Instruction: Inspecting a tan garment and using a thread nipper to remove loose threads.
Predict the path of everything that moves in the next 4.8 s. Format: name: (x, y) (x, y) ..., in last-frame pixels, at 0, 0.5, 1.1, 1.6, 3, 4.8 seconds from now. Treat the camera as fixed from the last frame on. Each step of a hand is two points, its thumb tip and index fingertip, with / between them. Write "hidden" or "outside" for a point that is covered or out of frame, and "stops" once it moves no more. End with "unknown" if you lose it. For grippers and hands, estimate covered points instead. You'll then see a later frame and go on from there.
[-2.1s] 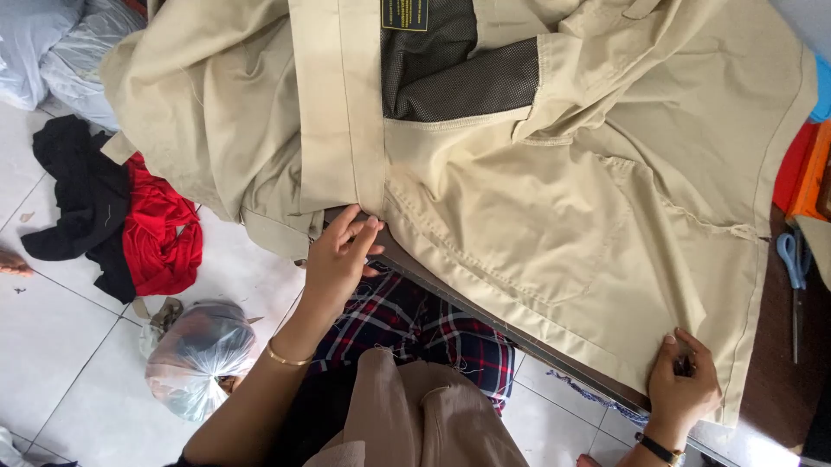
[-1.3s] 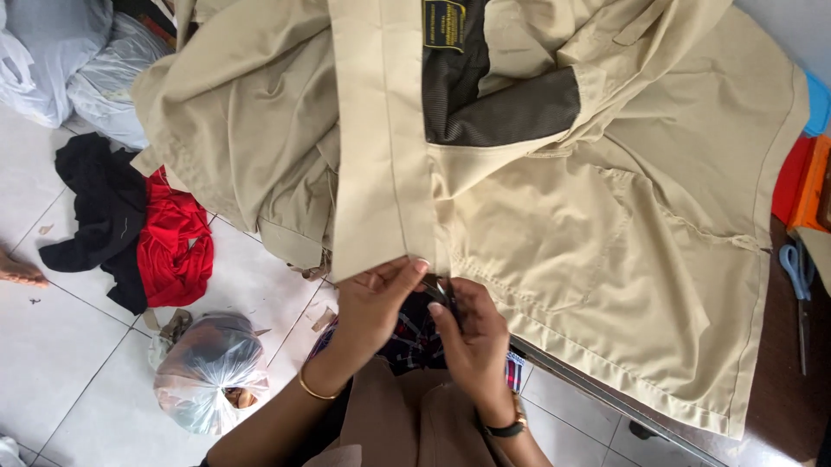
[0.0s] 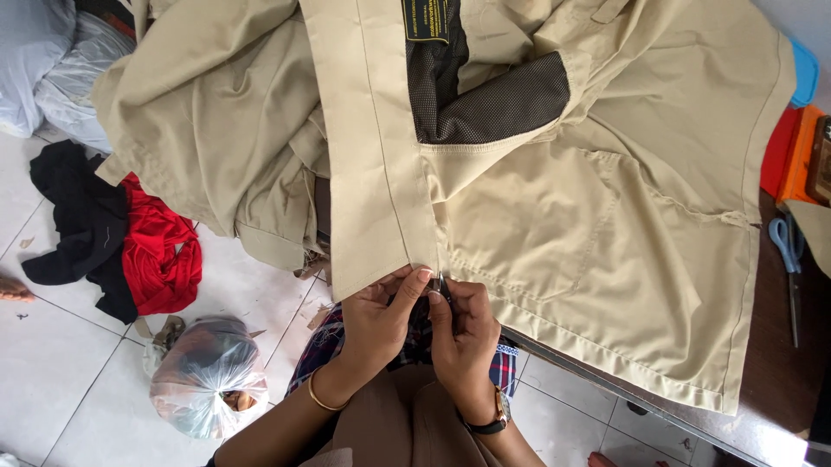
tan shirt with dark mesh lining: (536, 136) (532, 137) (512, 138) (495, 140) (491, 141) (562, 165)
dark thread nipper with braided cord: (440, 288) (470, 293) (455, 275) (446, 263) (453, 267) (714, 446)
left hand: (425, 276)/(423, 269) (405, 265)/(410, 266) (362, 256)/(370, 252) (272, 248)/(276, 227) (271, 244)/(275, 237) (369, 193)/(364, 174)
right hand: (436, 296)/(442, 290) (452, 290)/(463, 282) (429, 277)/(432, 311) (420, 250)/(420, 256) (424, 253)/(426, 258) (711, 427)/(701, 429)

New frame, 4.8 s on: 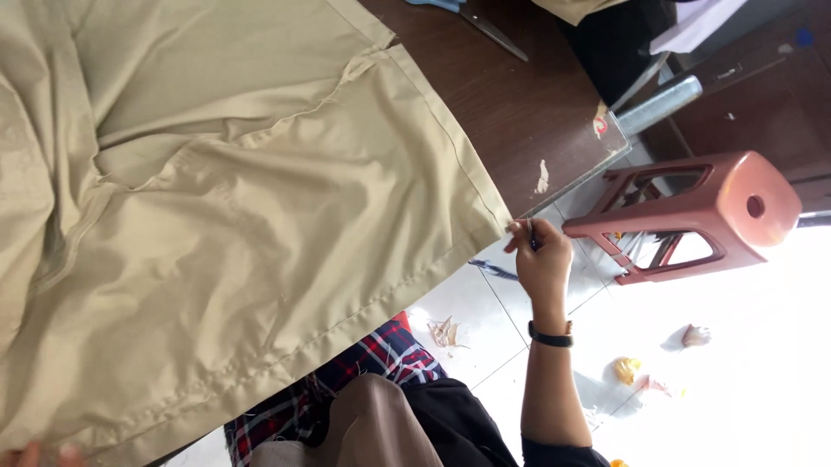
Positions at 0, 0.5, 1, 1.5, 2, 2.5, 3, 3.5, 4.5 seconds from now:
tan shirt with dark mesh lining: (143, 221) (157, 211) (149, 215) (144, 206) (145, 206) (147, 204) (151, 199) (108, 214) (56, 277)
dark thread nipper with braided cord: (532, 236) (498, 255) (489, 245) (585, 239) (560, 229) (542, 227) (544, 243) (570, 280) (509, 294)
left hand: (77, 426)/(48, 422) (300, 326)/(268, 282) (300, 331)/(269, 286) (299, 333)/(267, 287) (297, 332)/(266, 287) (297, 331)/(267, 289) (298, 331)/(267, 289) (297, 333)/(264, 288) outside/(169, 458)
right hand: (518, 225)/(516, 233) (478, 239)/(481, 238) (462, 232)/(472, 219) (568, 227)/(564, 259) (548, 215)/(542, 219) (525, 212)/(525, 213) (523, 236)/(522, 249) (540, 266)/(557, 270) (484, 303)/(492, 295)

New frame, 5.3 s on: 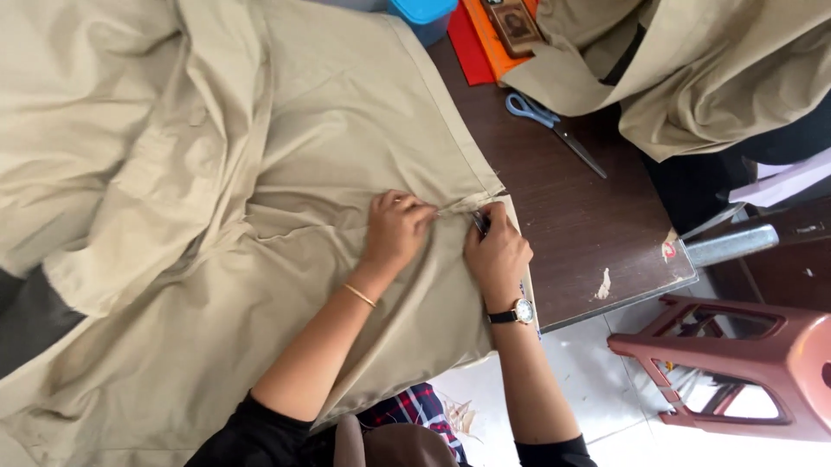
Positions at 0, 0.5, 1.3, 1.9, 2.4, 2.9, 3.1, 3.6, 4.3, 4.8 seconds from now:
tan shirt with dark mesh lining: (201, 233) (198, 239) (197, 235) (197, 233) (195, 236) (196, 233) (195, 233) (198, 233) (187, 243) (185, 238)
dark thread nipper with braided cord: (479, 222) (483, 221) (421, 228) (415, 229) (403, 220) (407, 219) (403, 218) (405, 219) (423, 209) (409, 224)
left hand: (432, 217)/(434, 213) (394, 190)/(400, 190) (397, 186)/(404, 189) (389, 180)/(397, 179) (395, 182)/(401, 181) (405, 191)/(412, 190) (405, 192)/(412, 190) (402, 190)/(409, 187) (393, 190)/(382, 183) unknown
right hand: (475, 226)/(485, 220) (473, 223)/(487, 219) (412, 230)/(427, 232) (407, 232)/(422, 233) (395, 226)/(413, 229) (392, 220)/(412, 228) (393, 221)/(410, 224) (393, 222)/(411, 222) (412, 211)/(430, 219) (397, 230)/(417, 228)

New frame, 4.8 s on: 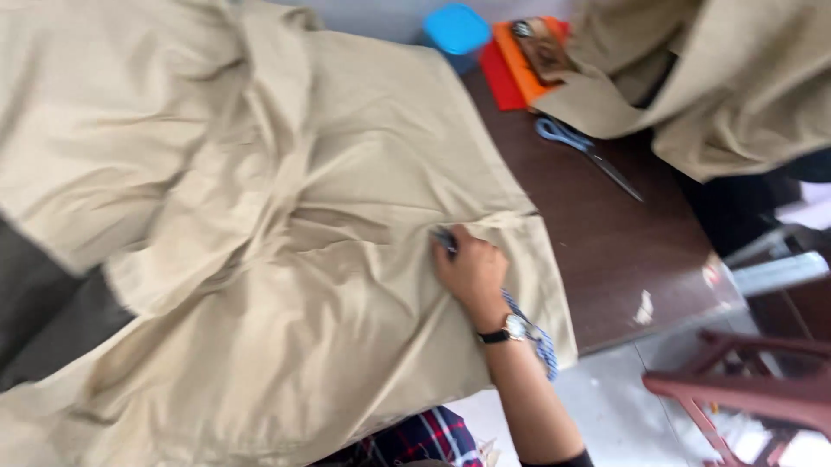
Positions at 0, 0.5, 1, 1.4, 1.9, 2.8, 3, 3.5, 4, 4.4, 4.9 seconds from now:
tan shirt with dark mesh lining: (234, 246) (258, 231) (285, 211) (297, 202) (284, 208) (285, 211) stops
dark thread nipper with braided cord: (445, 240) (544, 211) (550, 216) (544, 215) (513, 227) (519, 225) (532, 215) (515, 224) (549, 233) (576, 240) (537, 220)
right hand: (433, 245)/(452, 244) (530, 207)/(529, 204) (544, 213)/(546, 214) (538, 216)/(541, 216) (502, 228)/(506, 230) (505, 225)/(513, 226) (525, 214)/(524, 221) (504, 225)/(509, 228) (551, 221)/(540, 213) (597, 207)/(579, 215) (522, 211)/(531, 213)

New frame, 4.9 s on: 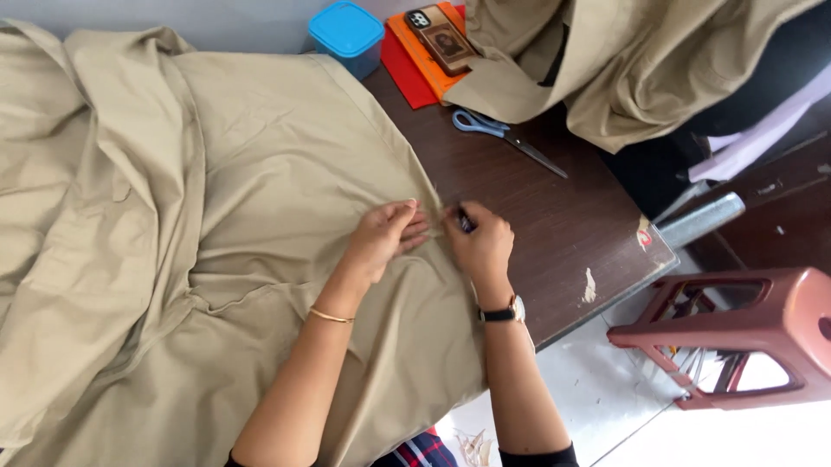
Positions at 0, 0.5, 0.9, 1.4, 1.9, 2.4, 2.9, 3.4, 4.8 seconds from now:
tan shirt with dark mesh lining: (166, 285) (156, 297) (149, 305) (148, 307) (154, 302) (151, 307) stops
dark thread nipper with braided cord: (464, 221) (456, 232) (427, 279) (440, 275) (449, 256) (448, 256) (446, 255) (433, 253) (460, 245)
left hand: (415, 204)/(418, 203) (406, 216)/(403, 202) (394, 213)/(380, 205) (374, 240)/(378, 243) (418, 253)/(414, 240) (396, 231)/(395, 240) (417, 243)/(410, 249) (407, 231)/(404, 240) (421, 247)/(416, 239)
right hand: (447, 214)/(457, 214) (435, 235)/(444, 235) (414, 286)/(417, 283) (419, 274)/(416, 271) (430, 257)/(432, 261) (430, 257)/(431, 261) (433, 255)/(432, 259) (421, 254)/(437, 259) (446, 243)/(442, 248)

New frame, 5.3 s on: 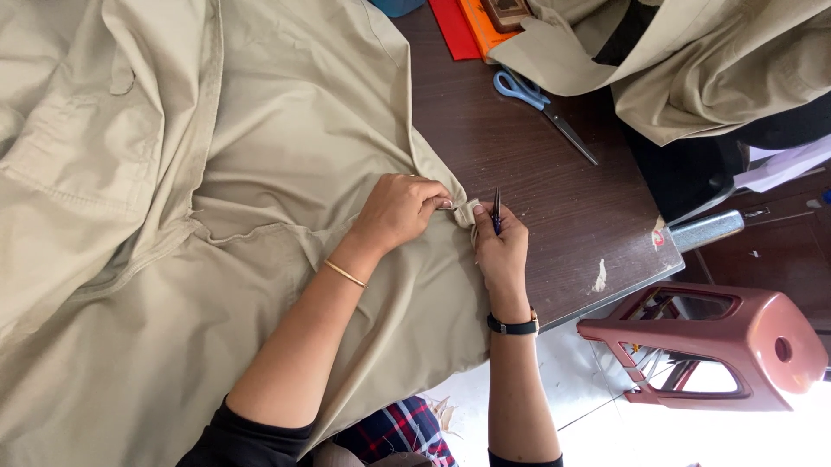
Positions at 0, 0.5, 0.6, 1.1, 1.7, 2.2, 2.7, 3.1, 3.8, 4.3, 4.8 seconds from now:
tan shirt with dark mesh lining: (169, 223) (167, 225) (165, 224) (161, 230) (160, 227) (159, 227) (160, 225) (106, 261) (90, 271) (106, 263) (99, 262)
dark thread nipper with braided cord: (496, 211) (491, 218) (487, 215) (438, 229) (451, 216) (449, 215) (477, 208) (488, 222) (200, 208) (258, 210) (258, 213)
left hand: (445, 195)/(440, 207) (439, 183)/(431, 196) (438, 182)/(429, 196) (443, 187)/(432, 191) (446, 190)/(432, 196) (447, 191)/(432, 196) (426, 156)/(426, 179) (524, 386)/(516, 403) outside (163, 317)/(142, 290) (197, 224)/(200, 220)
right hand: (478, 207)/(470, 211) (473, 210)/(468, 213) (480, 209)/(466, 211) (417, 238)/(433, 236) (443, 215)/(460, 238) (442, 215)/(459, 236) (468, 208)/(466, 225) (454, 213)/(473, 223) (172, 222)/(174, 203) (220, 211)/(230, 213) (217, 215)/(221, 216)

